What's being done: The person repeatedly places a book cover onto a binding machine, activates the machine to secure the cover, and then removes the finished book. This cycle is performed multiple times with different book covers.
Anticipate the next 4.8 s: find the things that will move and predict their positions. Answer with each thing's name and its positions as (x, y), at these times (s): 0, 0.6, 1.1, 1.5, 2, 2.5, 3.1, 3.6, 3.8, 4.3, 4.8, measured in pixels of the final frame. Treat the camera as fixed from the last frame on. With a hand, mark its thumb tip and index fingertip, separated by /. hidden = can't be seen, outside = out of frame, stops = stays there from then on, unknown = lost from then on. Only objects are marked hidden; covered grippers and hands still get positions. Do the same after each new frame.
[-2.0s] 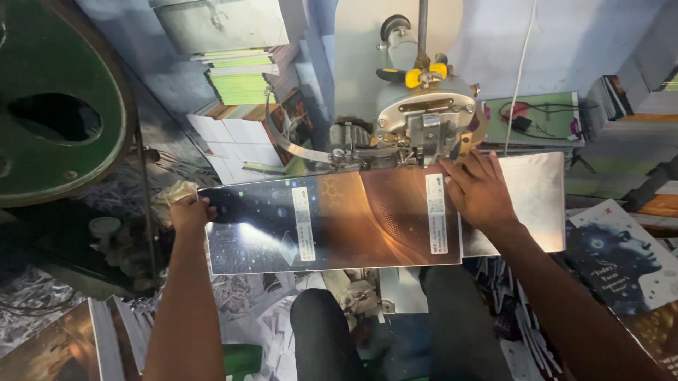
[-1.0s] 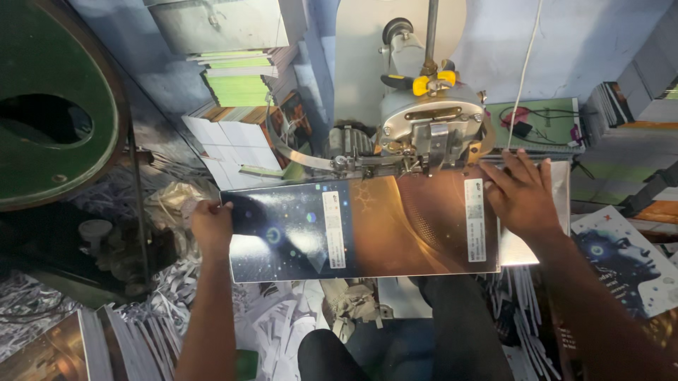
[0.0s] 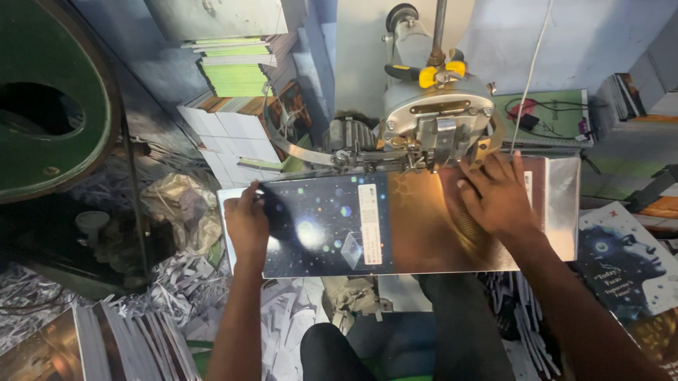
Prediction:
navy and brown double-cover book: (400, 220) (418, 220) (441, 218) (455, 217) (458, 216) (490, 215) (503, 213) (541, 212) (551, 211) (558, 207) (565, 209)
left hand: (259, 203)/(255, 184) (278, 204)/(272, 184) (298, 209)/(295, 191) (312, 213)/(312, 195) (313, 213)/(314, 195) (345, 211)/(349, 191) (356, 212)/(363, 189) (388, 220)/(393, 194) (395, 224)/(402, 199) (401, 227)/(406, 200) (406, 230)/(408, 202)
right hand: (464, 188)/(465, 162) (485, 188)/(488, 162) (450, 191)/(451, 166) (463, 192)/(464, 164) (460, 191)/(468, 165) (452, 188)/(454, 159) (462, 184)/(466, 159) (452, 190)/(454, 162) (463, 188)/(466, 161) (469, 187)/(475, 167) (558, 194)/(539, 153)

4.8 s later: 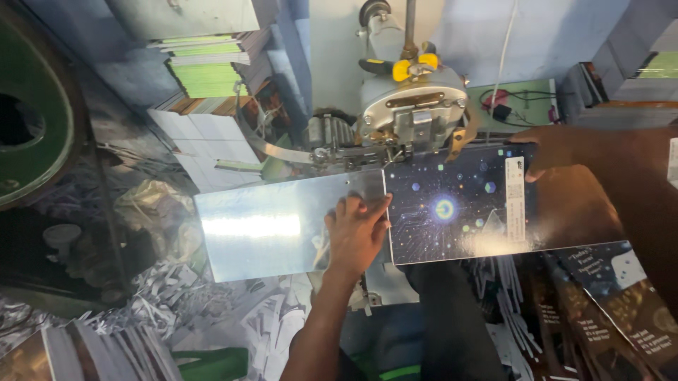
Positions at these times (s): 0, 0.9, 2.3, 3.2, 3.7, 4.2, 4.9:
navy and brown double-cover book: (540, 198) outside (585, 271) (585, 271) (585, 271) hidden hidden
navy and brown double-cover book: (23, 362) (23, 362) (23, 362) (23, 362) (23, 362) outside outside
left hand: (389, 225)/(389, 198) (392, 228)/(393, 201) (363, 216)/(356, 190) (264, 255)/(256, 245) (170, 318)/(150, 303) outside outside
right hand: (534, 183)/(515, 144) outside (556, 218)/(562, 190) (287, 219)/(270, 191) (269, 213)/(269, 183) (268, 213)/(266, 182) (251, 231)/(243, 208)

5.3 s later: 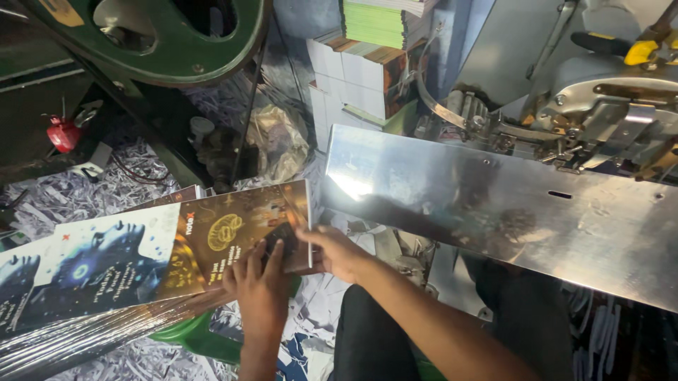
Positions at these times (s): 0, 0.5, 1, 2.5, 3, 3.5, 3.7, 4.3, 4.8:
navy and brown double-cover book: (169, 254) (190, 254) (210, 249) (261, 229) (273, 215) (256, 200) (258, 206) (245, 193) (261, 119)
left hand: (285, 270)/(278, 241) (253, 192)/(245, 175) (261, 189)/(261, 183) (164, 197)/(153, 207) (110, 249)/(116, 264) (66, 207)/(63, 198) (73, 191)/(72, 181) (52, 136)/(59, 136) (102, 52)/(104, 50)
right hand: (303, 234)/(297, 234) (322, 241)/(313, 215) (340, 240)/(333, 223) (405, 227)/(393, 222) (422, 210)/(415, 210) (471, 162)/(412, 199) (451, 207)/(442, 221) (435, 245)/(424, 243) (420, 185)/(421, 178)

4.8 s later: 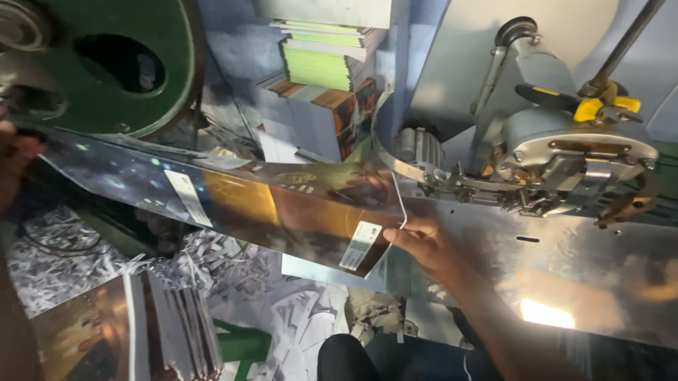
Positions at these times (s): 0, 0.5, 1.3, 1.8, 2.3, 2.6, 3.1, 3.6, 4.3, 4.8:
navy and brown double-cover book: (217, 196) (296, 222) (377, 241) (403, 243) (408, 245) (415, 246) (459, 252) (473, 256) (507, 260) (563, 272)
left hand: (32, 133)/(35, 130) (171, 162)/(173, 153) (245, 178)/(247, 167) (269, 177)/(270, 166) (274, 179)/(275, 168) (279, 182)/(277, 173) (318, 187)/(314, 175) (331, 189)/(328, 176) (358, 194)/(354, 181) (397, 205)/(389, 194)
right hand: (393, 238)/(393, 229) (441, 214)/(452, 217) (537, 226)/(543, 232) (568, 232)/(599, 204) (578, 242)/(585, 208) (583, 244)/(591, 212) (636, 249)/(640, 216) (654, 253)/(660, 220) outside (593, 241)/(596, 216)

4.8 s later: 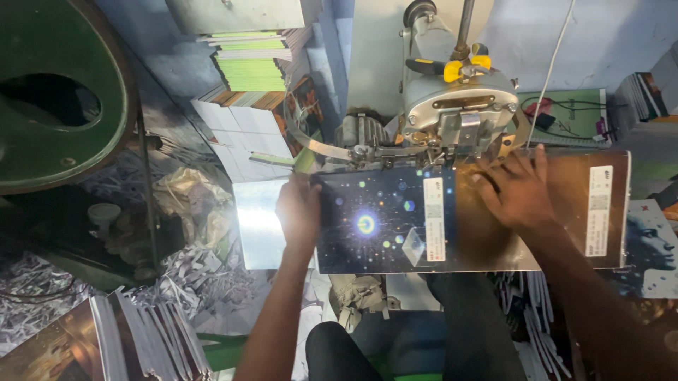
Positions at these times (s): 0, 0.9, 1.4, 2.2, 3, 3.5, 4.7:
navy and brown double-cover book: (461, 217) (503, 215) (527, 213) (579, 210) (581, 211) (640, 223) outside
left hand: (316, 189)/(307, 180) (353, 202)/(357, 187) (369, 203)/(380, 184) (408, 215)/(418, 193) (410, 217)/(421, 192) (419, 223)/(428, 193) (415, 226)/(422, 192)
right hand: (481, 185)/(482, 163) (465, 187)/(469, 160) (492, 187)/(499, 163) (486, 190)/(489, 163) (577, 196)/(553, 150) (644, 193)/(651, 169) (631, 298)/(642, 267)

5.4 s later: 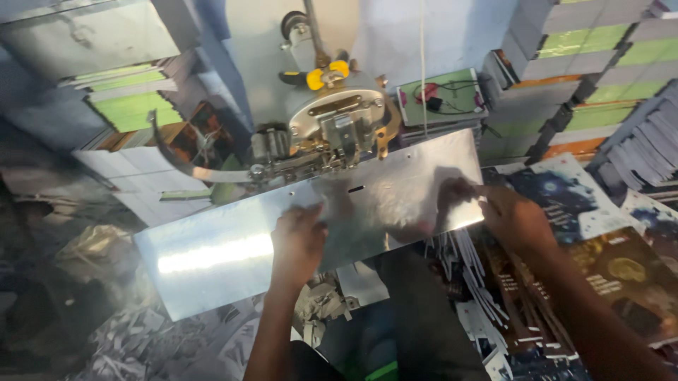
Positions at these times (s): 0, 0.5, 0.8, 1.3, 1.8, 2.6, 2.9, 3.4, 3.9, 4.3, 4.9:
left hand: (323, 229)/(320, 205) (255, 251)/(236, 231) (230, 271)/(206, 249) (175, 323)/(139, 302) outside outside outside outside (56, 368)/(49, 363) outside/(27, 377) (47, 361)/(41, 354)
right hand: (481, 207)/(479, 189) (329, 228)/(315, 213) (260, 246)/(233, 232) (217, 245)/(203, 208) (212, 246)/(196, 211) (199, 261)/(176, 240) (127, 361)/(133, 361) (140, 368)/(135, 347) (157, 362)/(149, 342) (155, 373)/(146, 332) (172, 361)/(174, 357)

